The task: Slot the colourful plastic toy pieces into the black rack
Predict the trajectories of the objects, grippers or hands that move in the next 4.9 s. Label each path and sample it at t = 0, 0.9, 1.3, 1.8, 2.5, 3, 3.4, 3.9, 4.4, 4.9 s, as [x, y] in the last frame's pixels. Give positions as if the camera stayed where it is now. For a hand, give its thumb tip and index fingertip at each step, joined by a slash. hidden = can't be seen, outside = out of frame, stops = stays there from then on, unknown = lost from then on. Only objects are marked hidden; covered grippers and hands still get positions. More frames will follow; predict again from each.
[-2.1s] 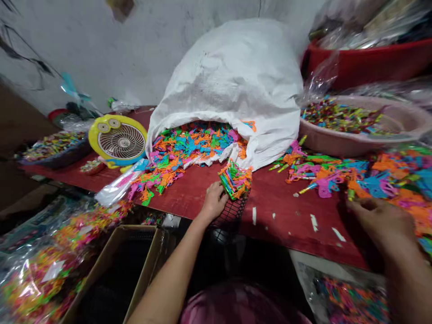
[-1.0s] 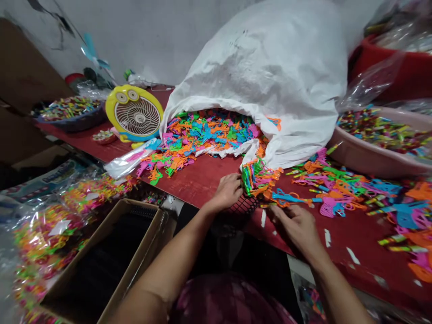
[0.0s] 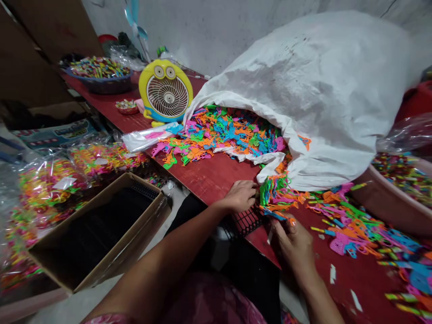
black plastic grid rack: [250, 217] [251, 215] [249, 216] [250, 218] [255, 217] [276, 219] [308, 228] [311, 225] [303, 224] [306, 222]
blue and orange toy guns: [278, 217] [274, 209] [273, 210] [269, 210] hidden hidden hidden hidden hidden hidden
pink and blue toy guns: [342, 242] [342, 242] [342, 242] [342, 242] [347, 240] [347, 241] [334, 233] [303, 216] [305, 218] [290, 228]
left hand: [255, 200]/[259, 198] [255, 199]/[259, 197] [256, 199]/[259, 197] [253, 199]/[257, 196] [244, 194]/[232, 166] [258, 230]/[242, 193] [308, 202]/[311, 166] [306, 202]/[296, 201] [292, 200]/[287, 201] [287, 197]/[278, 197]
right hand: [275, 221]/[272, 218] [281, 224]/[278, 218] [271, 216]/[274, 221] [270, 218]/[270, 216] [332, 229]/[338, 243] [342, 252]/[344, 256] [329, 246]/[329, 247] [300, 225]/[295, 233] [300, 225]/[299, 238] [284, 231]/[280, 244]

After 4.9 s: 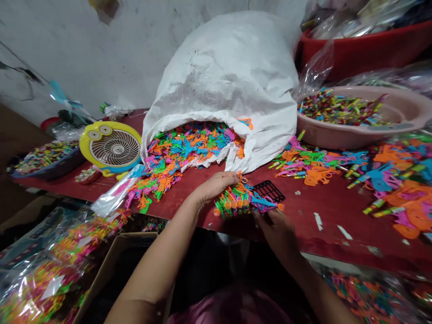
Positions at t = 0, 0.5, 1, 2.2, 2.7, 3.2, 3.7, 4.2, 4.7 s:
black plastic grid rack: [257, 197] [249, 198] [249, 201] [255, 196] [259, 193] [263, 187] [275, 188] [275, 188] [270, 195]
pink and blue toy guns: [264, 203] [258, 207] [260, 205] [242, 194] [244, 189] [246, 185] hidden hidden hidden
orange toy gun: [319, 176] [319, 176] [319, 176] [319, 176] [319, 176] [319, 176] [314, 177] [294, 193] [291, 175]
left hand: [240, 182]/[236, 186] [238, 181]/[243, 177] [236, 182]/[237, 184] [256, 203]/[254, 194] [251, 199]/[249, 201] [251, 199]/[249, 202] [254, 207]/[262, 206] [255, 206]/[266, 191] [246, 207]/[269, 186]
right hand: [256, 211]/[263, 223] [252, 215]/[252, 217] [252, 212]/[259, 224] [245, 213]/[238, 211] unknown

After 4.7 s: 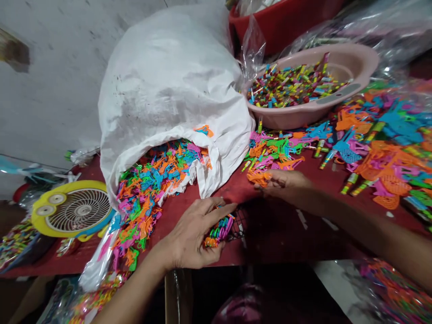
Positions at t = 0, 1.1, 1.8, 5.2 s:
orange toy gun: [260, 178] [221, 197] [234, 188] [232, 212]
left hand: [219, 245]/[236, 210] [216, 247]/[231, 221] [218, 248]/[231, 220] [221, 247]/[227, 205]
right hand: [262, 188]/[256, 185] [233, 201]/[232, 200] [234, 197]/[236, 197] [233, 214]/[232, 210]

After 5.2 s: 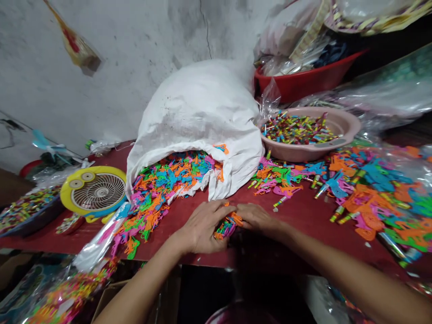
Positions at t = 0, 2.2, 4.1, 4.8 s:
pink and orange toy guns: [287, 192] [271, 190] [230, 203] [231, 214]
left hand: [227, 240]/[236, 208] [240, 223]/[230, 196] [240, 221]/[241, 224] [233, 210]/[239, 202]
right hand: [236, 221]/[235, 218] [278, 202]/[277, 204] [241, 230]/[240, 237] [235, 225]/[235, 228]

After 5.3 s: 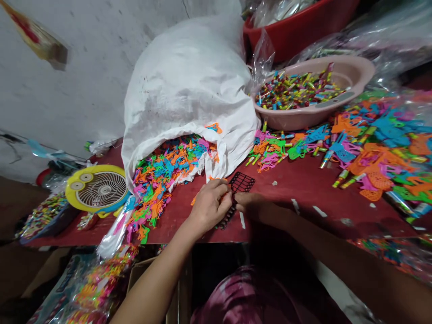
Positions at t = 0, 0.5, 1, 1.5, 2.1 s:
left hand: [231, 193]/[232, 199] [231, 192]/[232, 197] [230, 192]/[231, 200] [233, 201]/[232, 204] [237, 207]/[226, 178]

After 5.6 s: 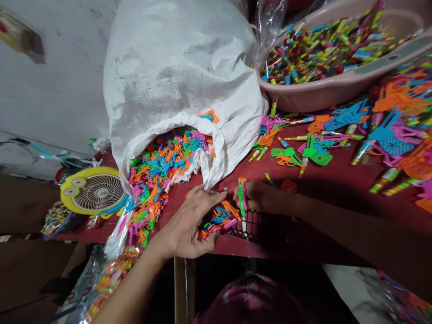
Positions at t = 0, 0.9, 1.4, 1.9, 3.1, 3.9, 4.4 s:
black plastic grid rack: [244, 225] hidden hidden hidden [235, 209] [234, 205] [231, 206]
green and orange toy guns: [242, 196] [243, 211] [241, 204] [248, 196] hidden hidden hidden
orange and magenta toy guns: [289, 188] [289, 188] [289, 188] [289, 188] [288, 207] [247, 210] [245, 202]
left hand: [214, 232]/[227, 197] [220, 238]/[231, 199] [220, 237]/[227, 197] [220, 234]/[229, 199] [234, 225]/[213, 176] [226, 227]/[212, 177] [224, 229]/[211, 176]
right hand: [243, 206]/[242, 209] [238, 209]/[232, 212] [239, 215]/[237, 217] [246, 206]/[246, 208] [269, 215]/[263, 204] [242, 220]/[241, 216] [237, 219]/[250, 226]

